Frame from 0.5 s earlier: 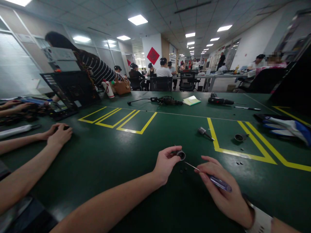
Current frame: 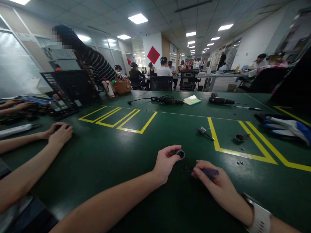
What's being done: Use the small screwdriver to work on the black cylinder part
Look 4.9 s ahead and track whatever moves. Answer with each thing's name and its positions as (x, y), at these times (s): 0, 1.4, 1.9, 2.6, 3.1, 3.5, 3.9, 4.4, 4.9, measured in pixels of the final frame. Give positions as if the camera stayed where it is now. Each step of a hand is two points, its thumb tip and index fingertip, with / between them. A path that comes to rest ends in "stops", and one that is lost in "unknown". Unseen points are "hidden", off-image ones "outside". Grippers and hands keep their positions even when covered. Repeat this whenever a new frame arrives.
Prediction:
small purple-handled screwdriver: (202, 172) (200, 186) (200, 187) (201, 184) (200, 186) (203, 181) (202, 193) (209, 188) (208, 196)
black cylinder part with shaft: (180, 154) (182, 159) (182, 160) (183, 160) (183, 160) (182, 160) (183, 162) stops
left hand: (181, 157)/(181, 146) (185, 159)/(186, 151) (184, 158)/(186, 151) (183, 159)/(187, 153) stops
right hand: (196, 168)/(195, 176) (198, 184)/(188, 181) (199, 185)/(188, 183) (200, 183)/(190, 177) (199, 183)/(190, 182) (200, 180)/(194, 175) (200, 187)/(191, 186) (204, 188)/(196, 182) (205, 191)/(195, 187)

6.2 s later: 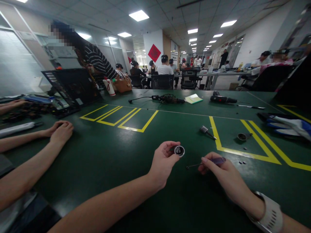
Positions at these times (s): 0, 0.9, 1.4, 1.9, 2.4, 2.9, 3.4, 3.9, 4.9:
small purple-handled screwdriver: (208, 163) (216, 168) (213, 177) (208, 184) (217, 170) (210, 166) (202, 167) (193, 170) (206, 163)
black cylinder part with shaft: (178, 151) (184, 155) (186, 160) (184, 162) (176, 146) (176, 151) (174, 150) (181, 153) (182, 157)
left hand: (183, 155)/(179, 145) (186, 158)/(184, 148) (187, 160)/(187, 153) (185, 161)/(187, 157) (180, 153)/(181, 140) (186, 156)/(181, 147) (183, 152)/(179, 151) (185, 154)/(183, 154) (187, 159)/(184, 157)
right hand: (201, 157)/(201, 165) (207, 166)/(202, 165) (204, 177)/(197, 171) (202, 185)/(194, 175) (208, 167)/(202, 168) (205, 165)/(199, 162) (194, 167)/(189, 165) (189, 169)/(184, 169) (195, 161)/(193, 167)

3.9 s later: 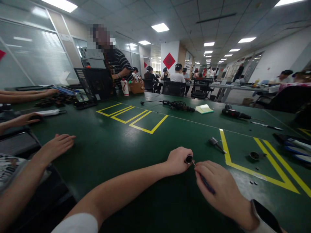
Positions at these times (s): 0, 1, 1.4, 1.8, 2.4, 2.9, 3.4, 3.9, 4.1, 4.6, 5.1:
small purple-handled screwdriver: (202, 177) (216, 173) (214, 174) (215, 171) (212, 178) (210, 180) (210, 166) (216, 172) (210, 167) (214, 173) (212, 172)
right hand: (198, 175)/(193, 175) (205, 169)/(202, 175) (205, 171)/(201, 174) (207, 167)/(203, 171) (203, 174)/(199, 179) (203, 178)/(198, 179) (210, 164)/(206, 168) (206, 168)/(203, 174) (208, 164)/(206, 168) (206, 168)/(201, 172) (204, 169)/(200, 170)

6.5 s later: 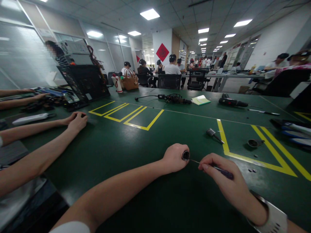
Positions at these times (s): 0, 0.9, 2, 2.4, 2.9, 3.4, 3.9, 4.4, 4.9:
left hand: (188, 158)/(188, 156) (189, 161)/(188, 158) (191, 164)/(190, 161) (190, 163)/(190, 160) (189, 162)/(189, 159) (188, 161)/(189, 159) (188, 162)/(188, 159) (193, 162)/(189, 159) (191, 161)/(189, 158)
right hand: (203, 164)/(201, 172) (206, 164)/(205, 172) (206, 163)/(207, 171) (208, 162)/(205, 170) (207, 163)/(206, 171) (206, 162)/(205, 170) (206, 163)/(206, 171) (205, 164)/(205, 172) (209, 161)/(207, 169)

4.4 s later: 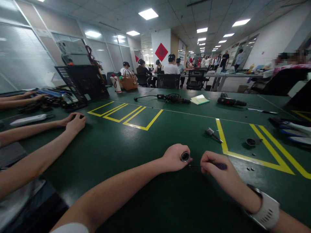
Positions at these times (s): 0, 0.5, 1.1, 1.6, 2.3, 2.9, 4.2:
small purple-handled screwdriver: (211, 166) (217, 165) (210, 167) (212, 164) (205, 161) (203, 158) (207, 151)
black cylinder part with shaft: (185, 157) (185, 157) (187, 159) (186, 157) (184, 154) (185, 154) (181, 149)
left hand: (192, 161)/(188, 158) (190, 161)/(188, 157) (191, 161)/(188, 158) (192, 160)/(188, 158) (190, 157)/(186, 156) (190, 157)/(187, 156) (187, 149)/(183, 149)
right hand: (203, 163)/(204, 171) (208, 160)/(206, 167) (200, 165)/(198, 172) (203, 160)/(200, 166) (203, 157)/(200, 160) (204, 154)/(204, 158) (200, 151)/(198, 151)

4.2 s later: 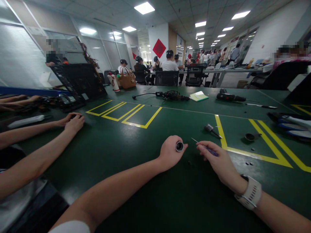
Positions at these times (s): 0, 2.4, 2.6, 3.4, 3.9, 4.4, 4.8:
small purple-handled screwdriver: (206, 148) (292, 161) (299, 163) (235, 167) (225, 184) (183, 170) (198, 157)
black cylinder part with shaft: (179, 146) hidden (298, 218) stops
black cylinder part with shaft: (209, 128) (209, 128) (209, 128) (205, 129) (195, 138) (168, 129) (172, 144)
left hand: (186, 146)/(182, 146) outside (302, 205)/(290, 187) (208, 136)/(208, 128) (195, 141)/(199, 136) (174, 133)/(172, 126) (177, 150)/(178, 140)
right hand: (199, 148)/(197, 148) (289, 174)/(281, 170) (285, 168)/(278, 161) (226, 174)/(225, 168) (217, 192)/(214, 183) (181, 176)/(175, 172) (190, 155)/(188, 156)

